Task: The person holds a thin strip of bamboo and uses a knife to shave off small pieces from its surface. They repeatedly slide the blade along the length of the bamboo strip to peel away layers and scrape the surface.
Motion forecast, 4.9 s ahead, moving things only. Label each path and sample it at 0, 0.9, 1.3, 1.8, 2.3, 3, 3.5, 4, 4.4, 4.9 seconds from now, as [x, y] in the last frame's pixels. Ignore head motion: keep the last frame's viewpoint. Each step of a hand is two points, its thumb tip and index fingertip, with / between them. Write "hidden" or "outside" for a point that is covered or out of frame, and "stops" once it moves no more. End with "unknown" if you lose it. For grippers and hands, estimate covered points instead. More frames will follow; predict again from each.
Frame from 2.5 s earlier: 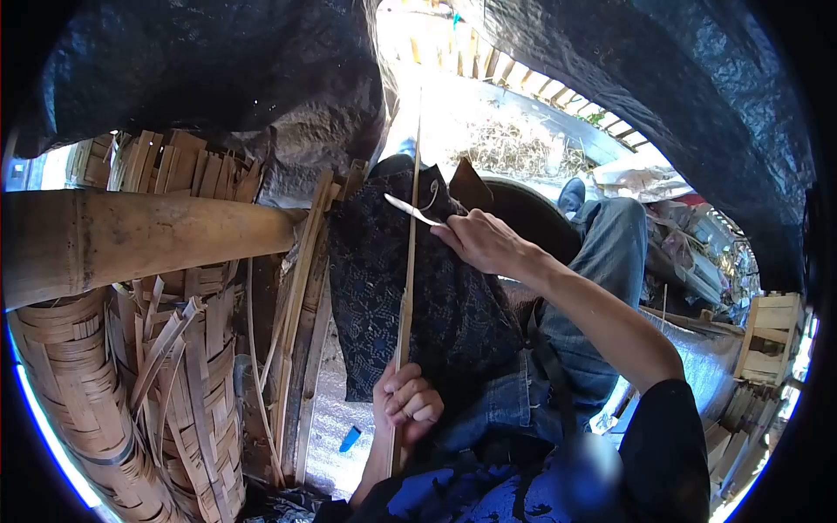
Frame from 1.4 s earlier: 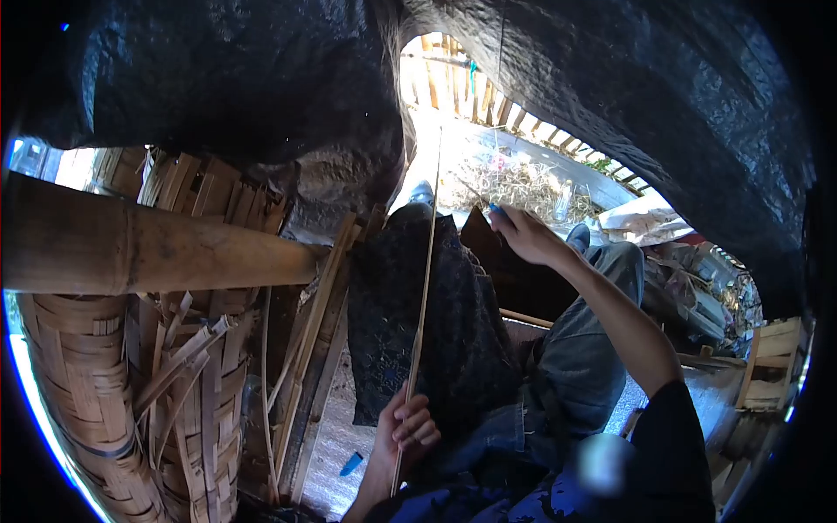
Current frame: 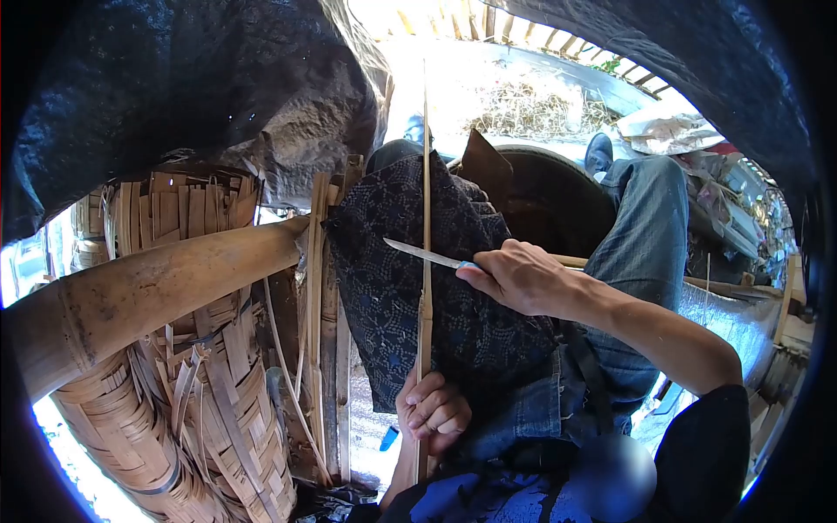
thin bamboo strip: [426, 281] [429, 301] [414, 300] [417, 289] [418, 288] [417, 290] [416, 289] [417, 290] [399, 304] [435, 263]
knife with blue handle: [447, 261] [447, 158] [451, 234] [448, 271] [437, 249] [430, 227] [420, 195] [416, 160] [503, 116] [493, 249]
left hand: [415, 366]/[407, 401] [414, 411]/[404, 452] [407, 352]/[404, 395] [408, 344]/[405, 385] [408, 346]/[404, 387] [406, 348]/[405, 389] [406, 357]/[402, 397] [407, 376]/[402, 416] [385, 395]/[386, 433] [433, 355]/[448, 387]
right hand: [462, 273]/[500, 284] [456, 158]/[475, 174] [475, 239]/[492, 246] [457, 283]/[501, 283] [444, 261]/[490, 269] [438, 238]/[484, 250] [429, 203]/[474, 222] [420, 169]/[461, 189] [500, 122]/[505, 114] [512, 259]/[530, 256]

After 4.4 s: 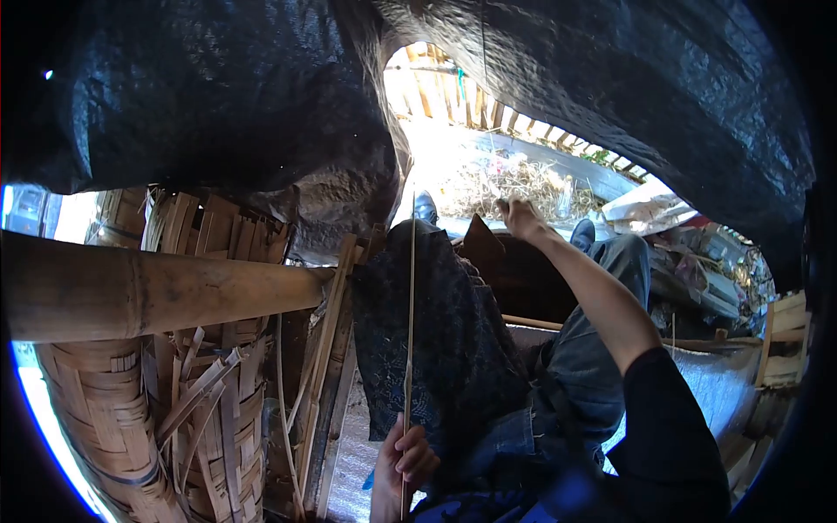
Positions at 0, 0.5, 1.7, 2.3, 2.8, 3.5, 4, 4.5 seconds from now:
thin bamboo strip: [409, 343] [441, 313] [454, 322] [455, 307] [468, 313] [423, 322] [419, 330] [421, 348]
knife with blue handle: [501, 204] [485, 305] [481, 237] [457, 316] [467, 309] [437, 320] [428, 310] [426, 267]
left hand: [389, 417]/[388, 447] [434, 384]/[442, 414] [448, 408]/[440, 426] [446, 390]/[438, 412] [459, 397]/[447, 415] [405, 385]/[410, 416] [407, 392]/[404, 418] [406, 418]/[404, 447]
right hand: [498, 210]/[503, 203] [499, 312]/[513, 312] [487, 249]/[502, 253] [465, 321]/[490, 325] [470, 316]/[495, 325] [446, 328]/[470, 329] [434, 318]/[463, 322] [435, 278]/[464, 284]

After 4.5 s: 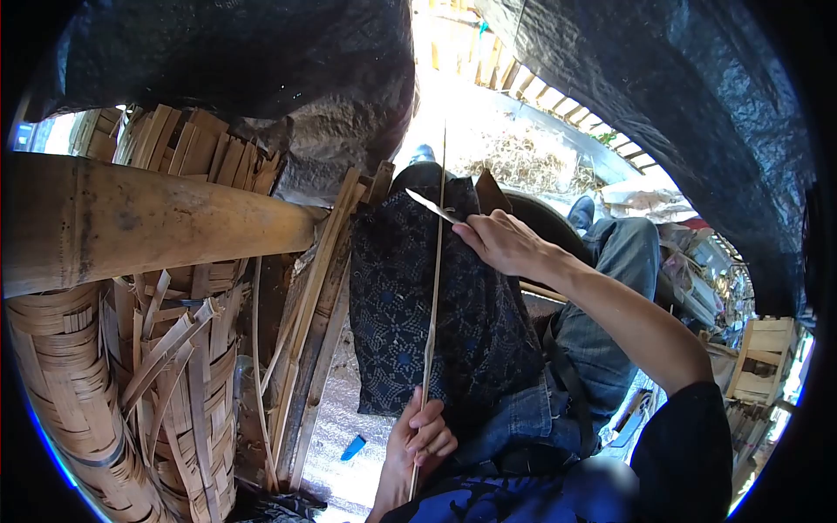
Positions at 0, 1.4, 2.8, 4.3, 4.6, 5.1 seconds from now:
thin bamboo strip: [434, 307] [465, 286] [434, 303] [437, 309] [440, 304] [455, 290]
knife with blue handle: [445, 214] [469, 229] [450, 226] [455, 191] [498, 137] [531, 225]
left hand: [411, 390]/[412, 425] [439, 352]/[438, 381] [414, 374]/[417, 411] [415, 399]/[416, 435] [415, 393]/[417, 425] [428, 352]/[428, 383]
right hand: [455, 228]/[484, 240] [479, 241]/[504, 252] [461, 237]/[490, 258] [466, 202]/[488, 223] [493, 137]/[496, 152] [543, 228]/[541, 244]

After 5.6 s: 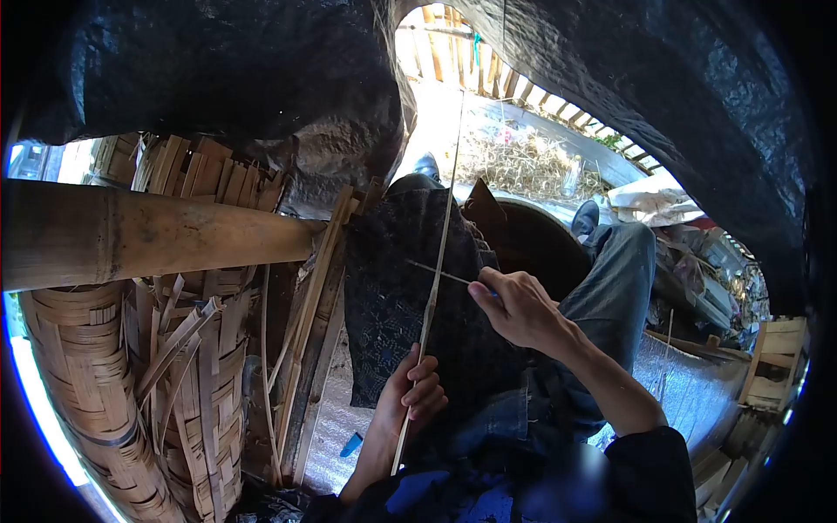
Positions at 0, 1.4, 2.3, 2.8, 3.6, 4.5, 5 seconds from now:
thin bamboo strip: [435, 285] [428, 303] [423, 285] [430, 284] hidden [445, 285] [437, 293]
knife with blue handle: [464, 281] [436, 223] [444, 296] [440, 273] [434, 250] [445, 249] [460, 284]
left hand: [414, 347]/[411, 379] [404, 369]/[404, 403] [401, 353]/[398, 380] [405, 348]/[408, 381] unknown
right hand: [476, 286]/[492, 293] [444, 231]/[472, 244] [453, 304]/[479, 309] [446, 284]/[477, 297] [441, 255]/[471, 274] [443, 257]/[466, 280] [473, 292]/[500, 307]

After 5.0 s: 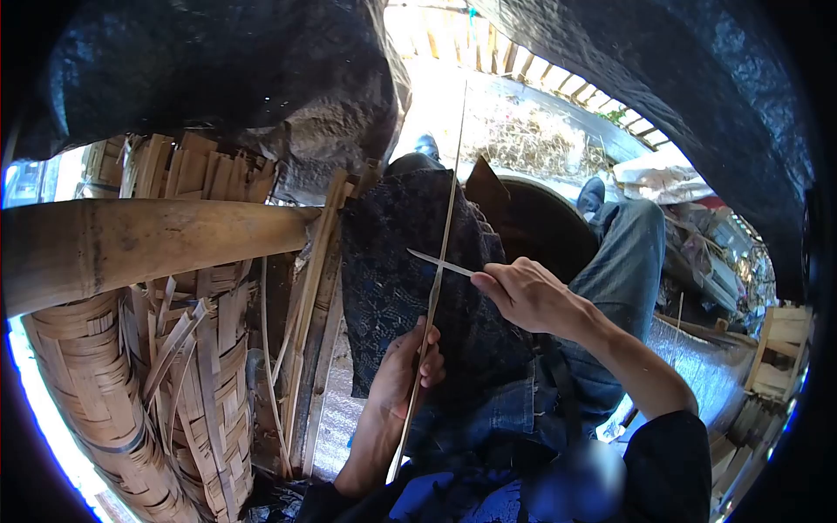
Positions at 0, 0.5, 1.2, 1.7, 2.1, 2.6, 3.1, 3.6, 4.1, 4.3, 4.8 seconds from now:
thin bamboo strip: [437, 281] [447, 286] [425, 282] [431, 298] [429, 282] [428, 287] [426, 302] [421, 311] [445, 284] [443, 289] [441, 299]
knife with blue handle: [462, 271] [463, 282] [442, 276] [446, 244] [449, 282] [446, 267] [441, 235] [465, 166] [456, 263] [453, 265] [450, 248]
left hand: [417, 319]/[431, 340] [432, 325]/[445, 347] [418, 322]/[427, 347] [418, 341]/[431, 366] [416, 327]/[430, 349] [417, 332]/[429, 359] [404, 358]/[420, 382] [394, 392]/[409, 416] [428, 333]/[441, 358] [431, 335]/[441, 363] [427, 351]/[436, 377]
right hand: [475, 279]/[506, 294] [476, 292]/[501, 306] [451, 290]/[488, 306] [455, 256]/[486, 279] [456, 296]/[490, 315] [454, 278]/[488, 297] [451, 243]/[487, 268] [464, 172]/[478, 181] [467, 272]/[498, 291] [465, 276]/[492, 292] [459, 261]/[480, 277]

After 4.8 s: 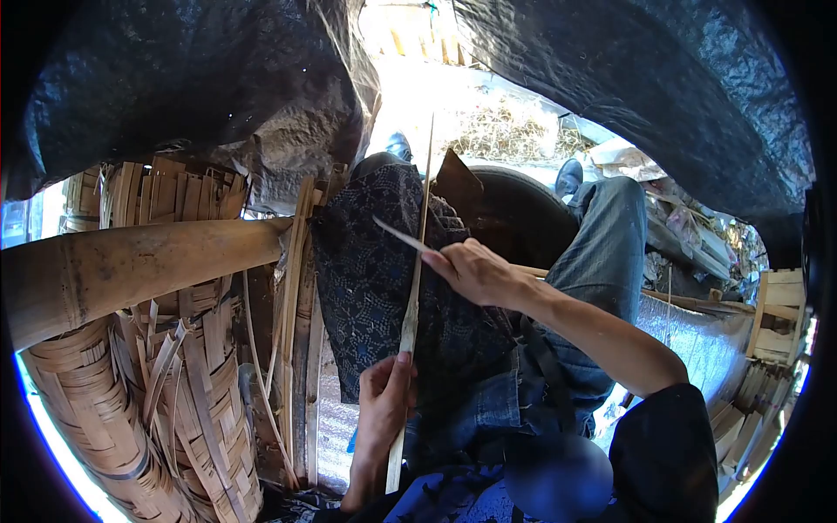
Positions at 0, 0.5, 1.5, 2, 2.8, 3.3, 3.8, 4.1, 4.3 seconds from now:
thin bamboo strip: [413, 298] [405, 309] [382, 281] [381, 288] [389, 291] [405, 284] [403, 290] [403, 295] [399, 298]
knife with blue handle: [420, 246] [414, 207] [398, 270] [392, 262] [450, 132] [420, 275] [407, 260] [406, 247] [400, 242]
left hand: [404, 352]/[416, 377] [391, 382]/[407, 404] [382, 343]/[393, 367] [380, 357]/[395, 380] [386, 388]/[401, 411] [399, 347]/[410, 373] [400, 358]/[408, 385] [396, 368]/[406, 393] [395, 376]/[406, 402]
right hand: [430, 258]/[454, 272] [425, 216]/[443, 231] [411, 279]/[447, 285] [401, 273]/[444, 282] [440, 129]/[455, 154] [431, 286]/[466, 290] [415, 270]/[454, 282] [411, 264]/[453, 275] [411, 250]/[446, 262]

